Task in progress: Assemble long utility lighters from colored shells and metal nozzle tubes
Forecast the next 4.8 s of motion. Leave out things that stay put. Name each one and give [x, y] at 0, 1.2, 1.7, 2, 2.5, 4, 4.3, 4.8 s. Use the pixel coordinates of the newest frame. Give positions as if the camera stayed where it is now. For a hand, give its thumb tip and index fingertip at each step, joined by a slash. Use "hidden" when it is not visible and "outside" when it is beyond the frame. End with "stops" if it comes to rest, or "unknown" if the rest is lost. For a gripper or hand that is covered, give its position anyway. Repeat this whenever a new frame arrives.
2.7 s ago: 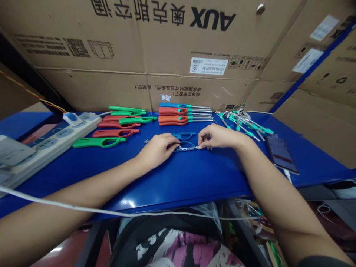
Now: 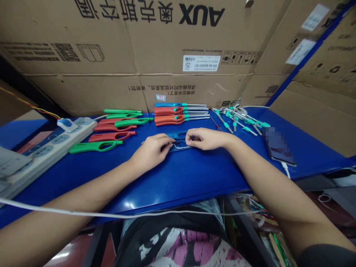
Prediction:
metal nozzle tube with teal collar: [190, 147] [188, 148] [186, 149] [186, 148] [189, 146] [189, 146] [189, 146] [203, 144]
left hand: [173, 144]/[178, 144] [172, 144]/[176, 143] [171, 145]/[175, 145] [172, 150]/[175, 146] [170, 151]/[175, 143] [171, 155]/[179, 154] stops
right hand: [189, 145]/[188, 145] [185, 149]/[190, 149] [186, 153]/[190, 150] [185, 153]/[190, 149] [187, 154]/[185, 147] [188, 154]/[185, 150] [188, 153]/[184, 150] [210, 116]/[207, 113]

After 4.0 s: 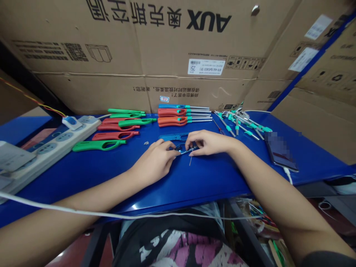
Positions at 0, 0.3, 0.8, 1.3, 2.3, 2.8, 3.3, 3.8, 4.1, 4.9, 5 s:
metal nozzle tube with teal collar: [194, 148] [194, 148] [209, 147] [214, 151] stops
teal plastic trigger: hidden hidden hidden hidden hidden hidden hidden [220, 107] [199, 124] [191, 142] [188, 146]
right hand: [191, 156]/[187, 152] [191, 155]/[187, 151] [213, 119]/[210, 116] [234, 122]/[234, 118] [226, 120]/[224, 118] [234, 117]/[229, 113] [234, 116]/[230, 112] [219, 105]/[222, 106] [200, 123]/[204, 122] [196, 146]/[198, 145] [193, 149]/[195, 147]

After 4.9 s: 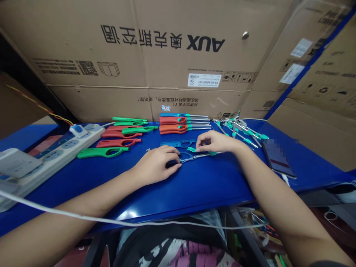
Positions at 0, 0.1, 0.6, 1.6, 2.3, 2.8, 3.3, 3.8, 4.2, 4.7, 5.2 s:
blue lighter shell half: [180, 157] [179, 157] [174, 157] [173, 158] [172, 158] [174, 159] [176, 159] [177, 158] stops
teal plastic trigger: [191, 149] [189, 153] [182, 156] [180, 157] [180, 158] [180, 158] [180, 158] [182, 157] [183, 158] [186, 159] [186, 159]
left hand: [179, 164]/[179, 165] [178, 164]/[178, 162] [178, 164]/[178, 155] [180, 165]/[177, 156] [179, 166]/[177, 154] [183, 158]/[179, 158] [181, 158]/[179, 157] [179, 158]/[176, 159] [177, 157]/[180, 156] [176, 162]/[179, 154] [174, 165]/[179, 158]
right hand: [196, 153]/[198, 152] [194, 155]/[195, 154] [188, 157]/[190, 157] [188, 157]/[189, 159] [186, 162]/[186, 157] [185, 163]/[185, 153] [194, 159]/[193, 157] [195, 159]/[196, 156] [197, 161]/[198, 158] [221, 125]/[219, 125] [230, 127]/[224, 122]

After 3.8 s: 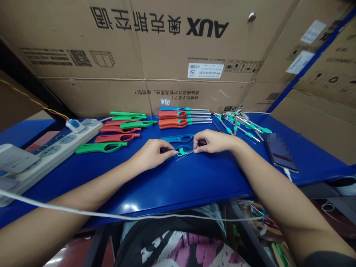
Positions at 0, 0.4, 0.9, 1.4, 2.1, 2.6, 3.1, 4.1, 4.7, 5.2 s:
small silver igniter with wire: hidden hidden hidden hidden hidden hidden hidden [177, 142] [168, 134] [171, 136]
left hand: [179, 152]/[176, 154] [177, 152]/[180, 151] [176, 157]/[179, 149] [174, 160]/[179, 153] unknown
right hand: [195, 154]/[196, 151] [197, 156]/[198, 153] [223, 119]/[220, 118] [231, 121]/[226, 116] [227, 119]/[224, 119] [229, 120]/[227, 122] [229, 122]/[225, 123] [181, 144]/[180, 132] [186, 156]/[188, 155] [181, 145]/[184, 144]

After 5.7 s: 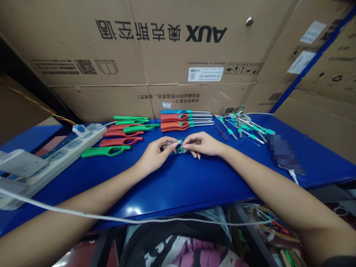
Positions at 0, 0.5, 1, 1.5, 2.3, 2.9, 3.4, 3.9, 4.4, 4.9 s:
left hand: [179, 144]/[179, 143] [180, 146]/[180, 144] [181, 149]/[180, 145] [181, 148]/[180, 145] [180, 148]/[179, 145] [181, 148]/[180, 146] [182, 149]/[181, 147] [183, 149]/[182, 147] [180, 149]/[179, 148] [181, 150]/[180, 150]
right hand: [183, 148]/[182, 149] [184, 144]/[183, 146] [184, 144]/[184, 146] [184, 145]/[185, 147] [184, 144]/[186, 147] [184, 145]/[185, 148] [184, 146]/[185, 149] [182, 145]/[186, 148] stops

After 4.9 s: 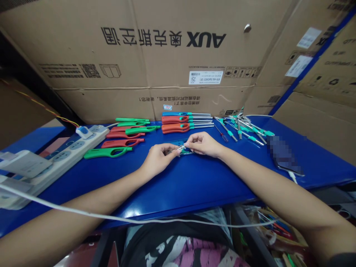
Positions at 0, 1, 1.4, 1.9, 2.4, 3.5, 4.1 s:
metal nozzle tube with teal collar: hidden hidden hidden hidden [202, 148] [210, 144] [210, 145]
small silver igniter with wire: [181, 148] [180, 146] [180, 145] [178, 142] [175, 150] stops
left hand: [182, 151]/[181, 152] [182, 150]/[179, 149] [182, 148]/[179, 148] [177, 145]/[175, 140] [173, 153]/[172, 150] [174, 152]/[172, 153] [172, 153]/[170, 154]
right hand: [183, 146]/[188, 147] [183, 141]/[187, 145] [182, 142]/[186, 144] [184, 135]/[185, 140] [187, 134]/[187, 138] [186, 155]/[177, 151] [186, 157]/[175, 153]

